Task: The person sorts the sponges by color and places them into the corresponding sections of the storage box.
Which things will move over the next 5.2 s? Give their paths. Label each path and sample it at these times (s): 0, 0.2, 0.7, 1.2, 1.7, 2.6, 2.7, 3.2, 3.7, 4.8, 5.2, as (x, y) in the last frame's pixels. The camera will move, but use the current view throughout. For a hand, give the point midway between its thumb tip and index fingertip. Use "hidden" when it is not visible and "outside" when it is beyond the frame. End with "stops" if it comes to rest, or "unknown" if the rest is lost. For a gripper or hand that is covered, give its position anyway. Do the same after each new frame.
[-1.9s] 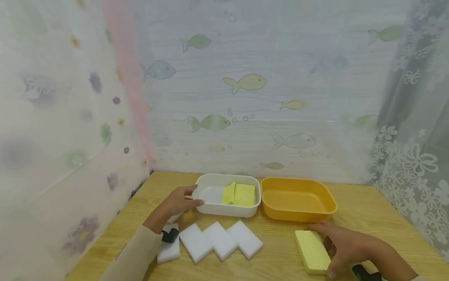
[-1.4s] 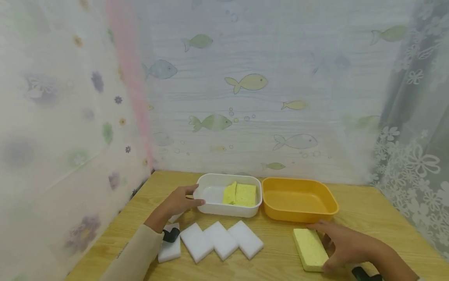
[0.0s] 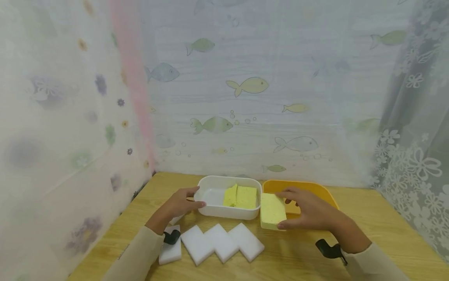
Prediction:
yellow sponge: (272, 211) (267, 203) (254, 195) (247, 187) (238, 185) (227, 190) (228, 191) (227, 192) stops
right hand: (274, 209) (268, 203) (255, 194) (249, 186) (239, 184) (227, 188) (226, 189) (225, 191) (225, 195) (254, 187) (280, 189)

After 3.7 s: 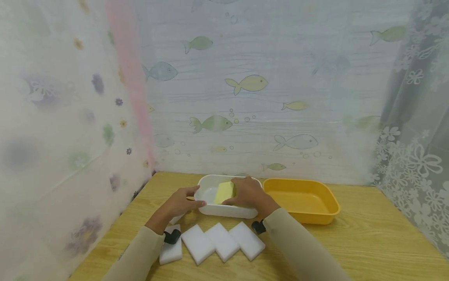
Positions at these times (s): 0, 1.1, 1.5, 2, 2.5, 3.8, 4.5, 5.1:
white sponge: (175, 219) (175, 219) (175, 219) (175, 219) (175, 219) (182, 208) (182, 192) (202, 179)
left hand: (200, 194) (201, 194) (200, 194) (200, 194) (201, 194) (177, 209) (178, 198) (197, 181)
right hand: (225, 194) (254, 186) (280, 188) (314, 194) (317, 197) (319, 199) stops

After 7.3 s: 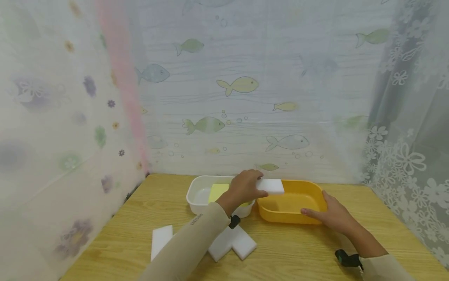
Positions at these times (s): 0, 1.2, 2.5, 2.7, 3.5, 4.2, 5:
white sponge: (270, 187) (281, 196) (278, 204) stops
left hand: (263, 185) (275, 192) (256, 190) (252, 192) (238, 208) (238, 228) (238, 232)

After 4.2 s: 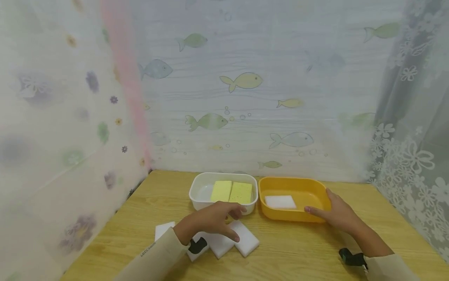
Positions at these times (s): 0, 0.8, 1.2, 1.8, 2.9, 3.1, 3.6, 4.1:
white sponge: (245, 239) (247, 239) (248, 239) (255, 238) (258, 238) (258, 237) (260, 235) (266, 225)
left hand: (241, 225) (241, 230) (240, 232) (241, 235) (244, 236) (244, 233) (245, 229) (251, 221)

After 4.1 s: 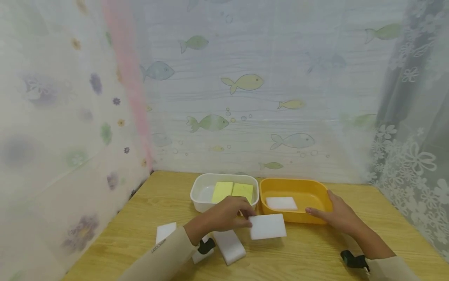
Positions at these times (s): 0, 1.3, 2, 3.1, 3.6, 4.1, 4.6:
white sponge: (267, 226) (283, 193) (284, 192) (284, 198) stops
left hand: (252, 222) (267, 190) (270, 188) (270, 190) (267, 186) (256, 187) (241, 192)

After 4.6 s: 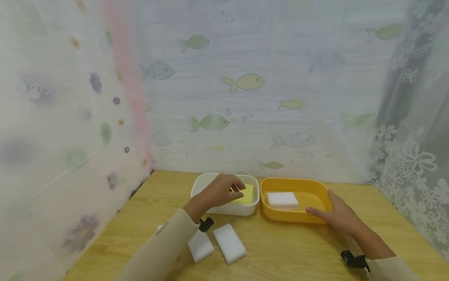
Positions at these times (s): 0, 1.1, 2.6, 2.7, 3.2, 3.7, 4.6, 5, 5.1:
white sponge: (229, 243) (229, 243) (237, 238) (237, 238) (239, 234) (243, 227) (266, 213) (272, 200) (274, 199)
left hand: (242, 192) (227, 220) (226, 231) (225, 231) (227, 229) (231, 226) (253, 214) (260, 204) (261, 203)

